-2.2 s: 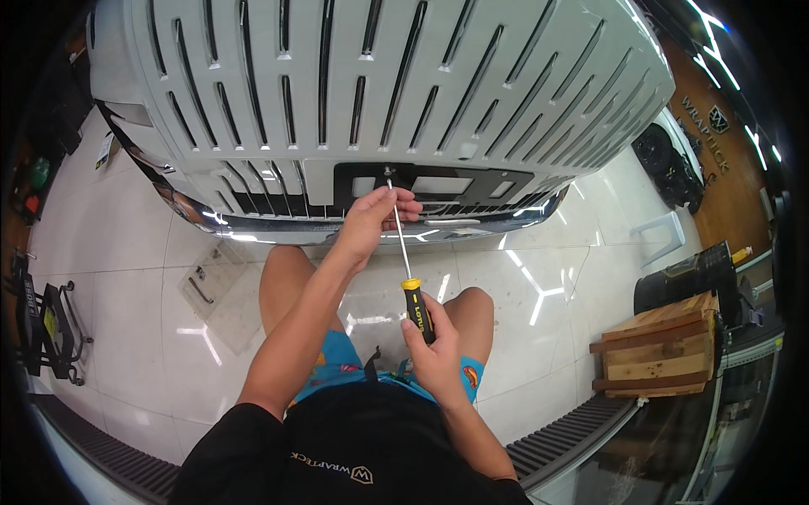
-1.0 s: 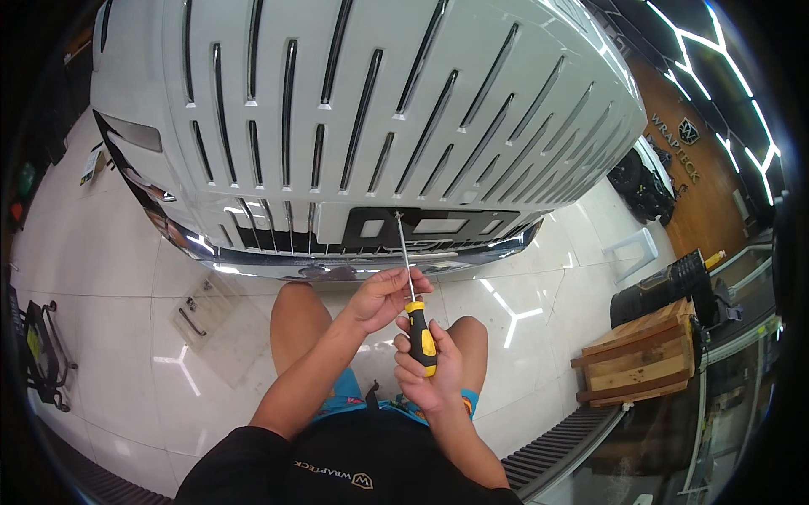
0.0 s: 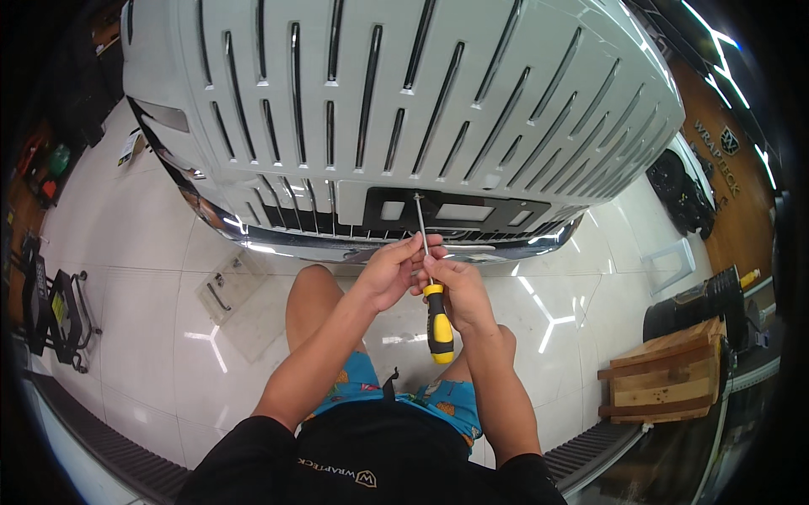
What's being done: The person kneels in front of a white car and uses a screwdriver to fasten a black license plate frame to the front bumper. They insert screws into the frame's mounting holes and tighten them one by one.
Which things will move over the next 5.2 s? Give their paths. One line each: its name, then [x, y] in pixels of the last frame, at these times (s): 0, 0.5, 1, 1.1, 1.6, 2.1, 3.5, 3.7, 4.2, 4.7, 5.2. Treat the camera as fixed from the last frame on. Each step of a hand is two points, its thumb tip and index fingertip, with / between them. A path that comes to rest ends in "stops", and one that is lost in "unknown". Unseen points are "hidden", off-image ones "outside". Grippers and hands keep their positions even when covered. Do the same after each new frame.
left hand: [415, 232]/[435, 242] [424, 231]/[425, 243] [423, 227]/[423, 238] [417, 224]/[429, 233] [420, 231]/[426, 241] [420, 229]/[421, 241] [422, 239]/[435, 240] [422, 240]/[432, 240] [418, 290]/[449, 298] [430, 293]/[440, 301] [418, 300]/[439, 296]
right hand: [429, 258]/[421, 272] [424, 257]/[423, 273] [415, 261]/[422, 275] [419, 258]/[418, 268] [421, 263]/[419, 273] [415, 261]/[416, 273] [431, 264]/[420, 268] [422, 328]/[451, 292] [450, 332]/[412, 318] [412, 357]/[435, 336] [425, 352]/[425, 340]

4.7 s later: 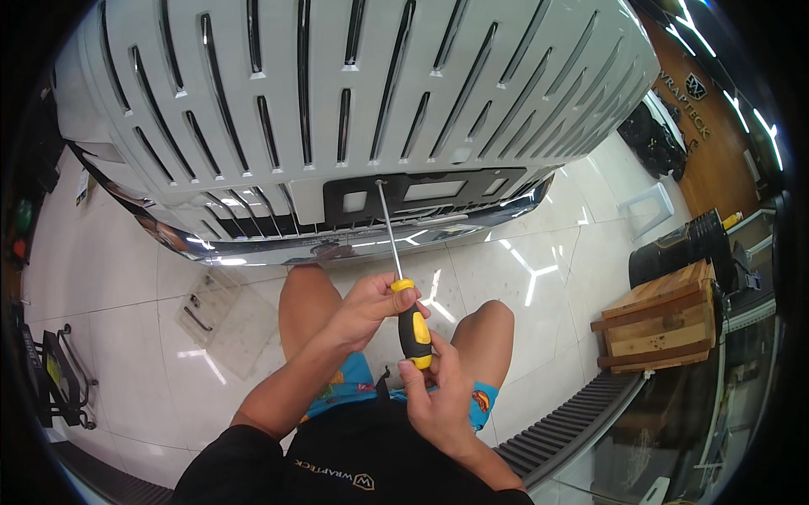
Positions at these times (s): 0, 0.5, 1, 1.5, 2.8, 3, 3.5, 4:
left hand: [411, 289]/[422, 293] [399, 300]/[420, 289] [421, 297]/[430, 289] [406, 293]/[425, 291] [397, 297]/[424, 281] [386, 293]/[424, 281] [421, 297]/[426, 289] [406, 293]/[436, 290]
right hand: [403, 361]/[424, 333] [416, 353]/[414, 338] [439, 338]/[408, 354] [405, 351]/[432, 331] [400, 338]/[393, 352] [417, 332]/[378, 356] [402, 349]/[424, 327] [398, 337]/[392, 324]

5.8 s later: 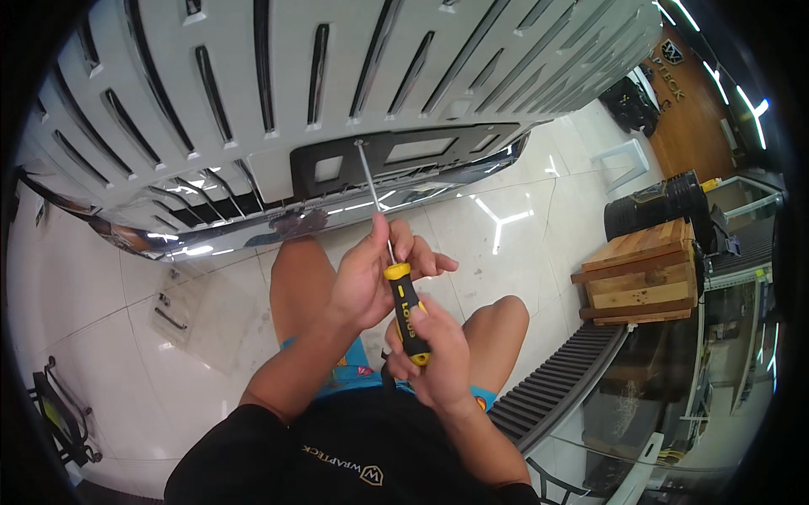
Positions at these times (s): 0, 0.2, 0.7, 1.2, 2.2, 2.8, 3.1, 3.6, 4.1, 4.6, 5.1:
left hand: [371, 215]/[398, 259] [361, 198]/[382, 242] [363, 189]/[379, 238] [364, 182]/[380, 231] [361, 166]/[377, 210] [353, 160]/[372, 202] [355, 158]/[369, 200] [353, 157]/[367, 196] [355, 153]/[368, 192] [351, 152]/[370, 186] [365, 266]/[383, 316]
right hand: [423, 311]/[399, 297] [396, 312]/[401, 284] [394, 322]/[412, 281] [400, 322]/[424, 271] [412, 320]/[422, 276] [425, 305]/[395, 285] [402, 319]/[415, 279] [400, 313]/[410, 285] [394, 309]/[402, 284] [396, 305]/[391, 278] [426, 300]/[381, 302]

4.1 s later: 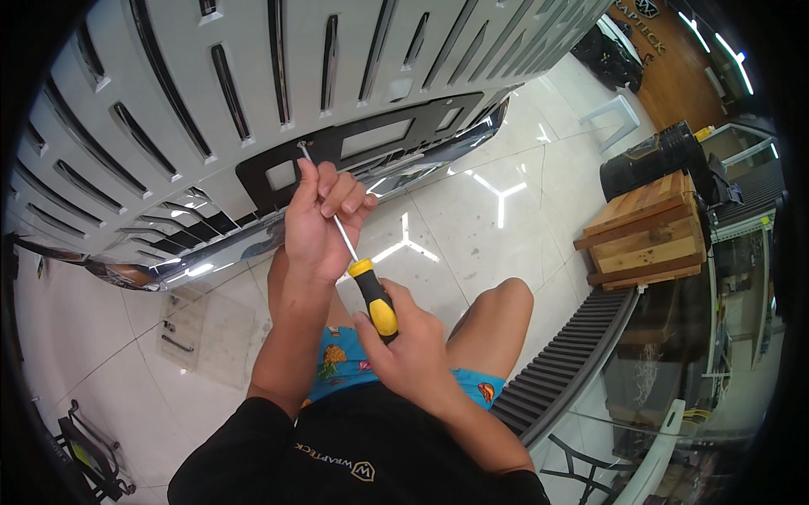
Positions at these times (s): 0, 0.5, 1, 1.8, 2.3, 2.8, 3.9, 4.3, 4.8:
yellow and black screwdriver: [364, 276] [356, 280] [355, 274] [357, 282] [354, 276] [355, 277] [442, 261] [482, 201] [480, 191]
left hand: [302, 157]/[319, 194] [298, 156]/[319, 188] [323, 272]/[349, 321] [372, 241]/[366, 294] [368, 245]/[370, 294] [353, 260]/[371, 318] [382, 154]/[403, 168] [455, 119]/[452, 127] [444, 112]/[444, 121]
right hand: [364, 311]/[371, 283] [363, 308]/[357, 280] [394, 298]/[348, 306] [352, 349]/[358, 310] [350, 341]/[362, 310] [363, 344]/[364, 295] [447, 307]/[444, 289] [488, 236]/[489, 225] [491, 225]/[494, 208]

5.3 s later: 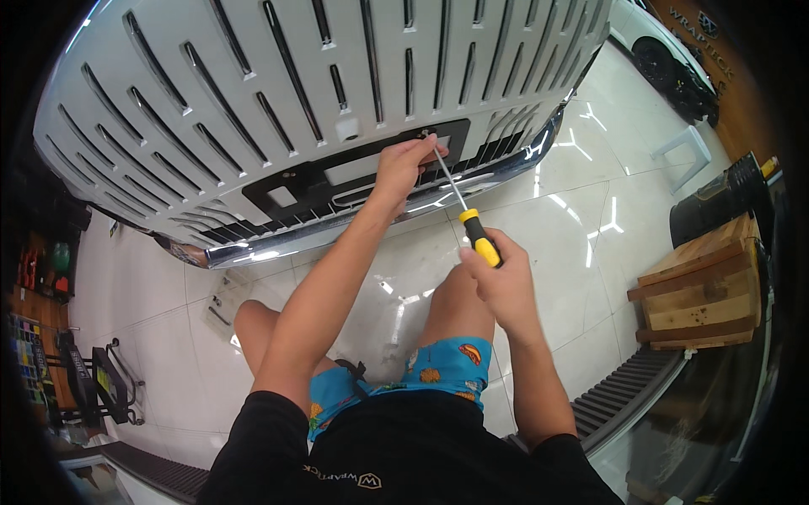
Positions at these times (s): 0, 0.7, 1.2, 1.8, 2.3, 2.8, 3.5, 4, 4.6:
yellow and black screwdriver: [471, 221] [479, 223] [486, 225] [477, 254] [442, 320] [451, 328] [439, 317] [437, 307] [435, 302]
left hand: [434, 137]/[444, 152] [495, 189]/[481, 223] [505, 202]/[494, 218] [412, 252]/[429, 257] [267, 356]/[267, 355] [276, 329]/[272, 328] [231, 304]/[226, 303] [223, 306]/[223, 306] [222, 303]/[221, 303]
right hand: [475, 246]/[472, 233] [496, 235]/[481, 235] [479, 262]/[486, 258] [468, 296]/[475, 291] [443, 340]/[452, 348] [450, 347]/[459, 355] [444, 335]/[459, 334] [440, 327]/[457, 318] [436, 321]/[454, 313]

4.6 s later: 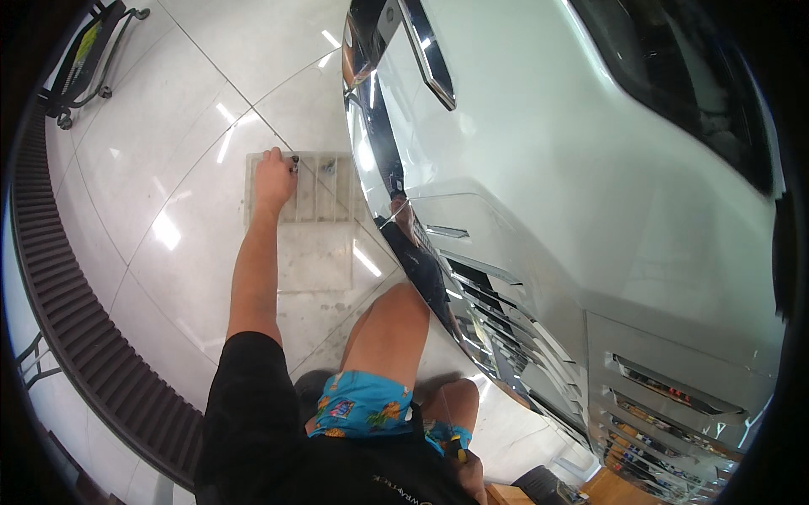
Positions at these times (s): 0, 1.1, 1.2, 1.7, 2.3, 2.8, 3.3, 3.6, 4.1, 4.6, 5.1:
yellow and black screwdriver: [455, 442] [455, 442] [456, 443] [456, 439] [458, 440] [456, 439] [457, 439] [455, 440] [455, 438] [455, 437] [445, 419]
left hand: [291, 172]/[289, 169] [290, 174]/[288, 169] [289, 172]/[288, 169] [291, 172]/[290, 170] [283, 171]/[288, 165] [295, 178]/[299, 165] [289, 184]/[284, 178] [273, 162]/[276, 164] [293, 167]/[290, 170] [289, 169]/[287, 166] [322, 269]/[319, 278]
right hand: [448, 458]/[454, 457] [448, 455]/[456, 455] [448, 455]/[456, 455] [448, 453]/[456, 453] [448, 453]/[456, 454] [446, 449]/[455, 453] [446, 449]/[454, 453] [446, 449]/[454, 453] [445, 450]/[454, 451] [444, 450]/[454, 453] [434, 433]/[442, 426]

